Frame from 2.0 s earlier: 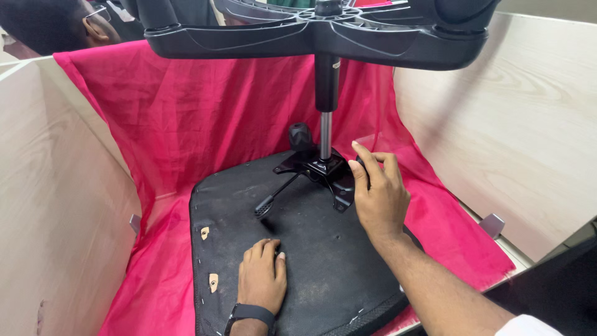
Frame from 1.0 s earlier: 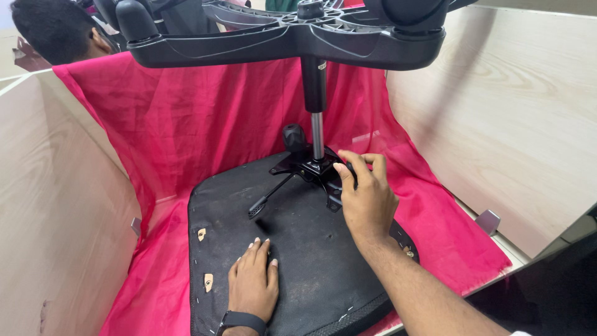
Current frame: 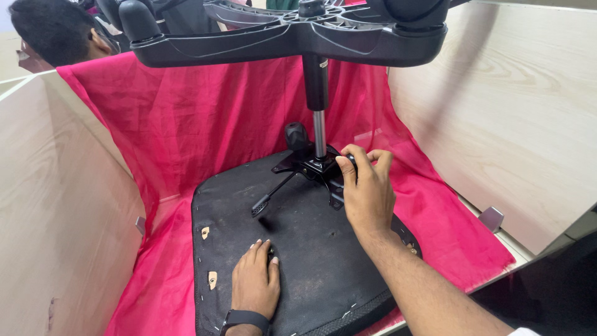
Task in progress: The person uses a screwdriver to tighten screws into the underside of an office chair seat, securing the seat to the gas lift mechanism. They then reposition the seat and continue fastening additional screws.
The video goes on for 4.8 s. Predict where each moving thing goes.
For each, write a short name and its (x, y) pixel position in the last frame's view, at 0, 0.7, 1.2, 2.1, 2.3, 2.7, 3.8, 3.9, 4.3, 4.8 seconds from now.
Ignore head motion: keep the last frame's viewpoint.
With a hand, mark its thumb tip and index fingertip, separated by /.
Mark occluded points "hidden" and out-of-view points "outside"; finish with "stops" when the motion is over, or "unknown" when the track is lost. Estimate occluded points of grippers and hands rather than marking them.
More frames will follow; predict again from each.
black-handled screwdriver: (352, 164) (354, 162) (366, 156) (381, 162) (378, 163) (379, 157) (382, 172) stops
left hand: (274, 259)/(265, 241) (273, 259)/(263, 241) (272, 259)/(263, 241) (272, 260)/(264, 244) (272, 261)/(262, 243) (272, 259)/(261, 242) (353, 240)/(350, 215) (356, 242)/(351, 217) (355, 243)/(352, 219) (353, 245)/(352, 223)
right hand: (340, 157)/(347, 152) (345, 159)/(352, 143) (352, 153)/(372, 131) (365, 154)/(372, 148) (375, 146)/(379, 135) (372, 158)/(379, 140) (390, 158)/(398, 134) (395, 160)/(395, 141) (400, 161)/(398, 140) (391, 159)/(394, 139)

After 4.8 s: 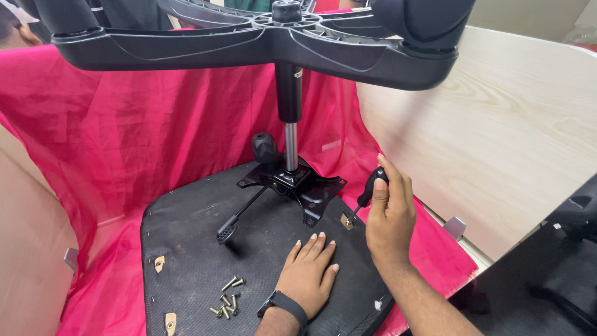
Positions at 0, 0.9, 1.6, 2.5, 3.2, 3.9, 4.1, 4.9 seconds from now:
black-handled screwdriver: (369, 189) (365, 191) (368, 196) (371, 183) (363, 181) (364, 190) (369, 184) (340, 189)
left hand: (334, 267)/(331, 242) (330, 262)/(332, 245) (327, 261)/(331, 246) (325, 260)/(330, 246) (325, 260)/(330, 246) (326, 260)/(329, 246) (325, 261)/(329, 246) (337, 206)/(325, 171)
right hand: (378, 178)/(380, 157) (369, 179)/(376, 156) (368, 179)/(382, 160) (353, 173)/(369, 159) (356, 171)/(360, 157) (371, 178)/(380, 154) (355, 180)/(372, 160) (337, 198)/(345, 172)

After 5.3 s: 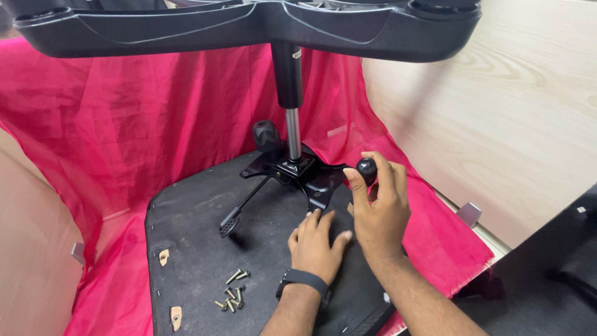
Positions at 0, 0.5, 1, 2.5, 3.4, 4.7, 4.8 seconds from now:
black-handled screwdriver: (367, 173) (370, 170) (385, 169) (306, 237) stops
left hand: (347, 235)/(331, 209) (342, 247)/(327, 222) (338, 245)/(326, 223) (307, 242)/(298, 230) (304, 246)/(300, 231) stops
right hand: (346, 172)/(366, 157) (348, 165)/(367, 148) (372, 159)/(385, 143) (354, 209)/(358, 198) (351, 209)/(360, 205) (352, 211)/(360, 199) (352, 209)/(363, 199)

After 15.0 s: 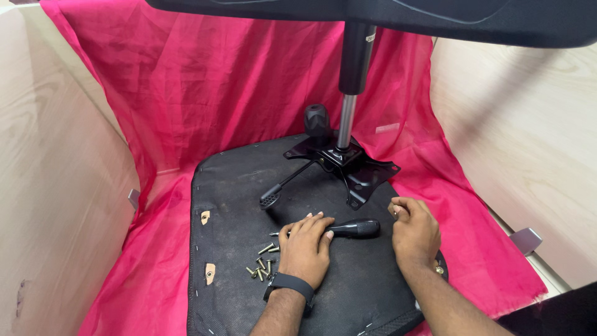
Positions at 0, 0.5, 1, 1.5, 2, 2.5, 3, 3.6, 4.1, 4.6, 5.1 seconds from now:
brass-coloured screw: (396, 209) (398, 206) (394, 208) (397, 208) (398, 207) (399, 206) (399, 206) (404, 205) (398, 206) (389, 204) (339, 217)
right hand: (395, 206)/(396, 202) (394, 206)/(400, 198) (394, 206)/(393, 196) (395, 207)/(394, 198) (395, 208)/(397, 194) (394, 207)/(400, 191) (397, 207)/(401, 195) (396, 203)/(404, 195) (392, 206)/(400, 206) (394, 208)/(396, 199) (346, 218)/(344, 205)

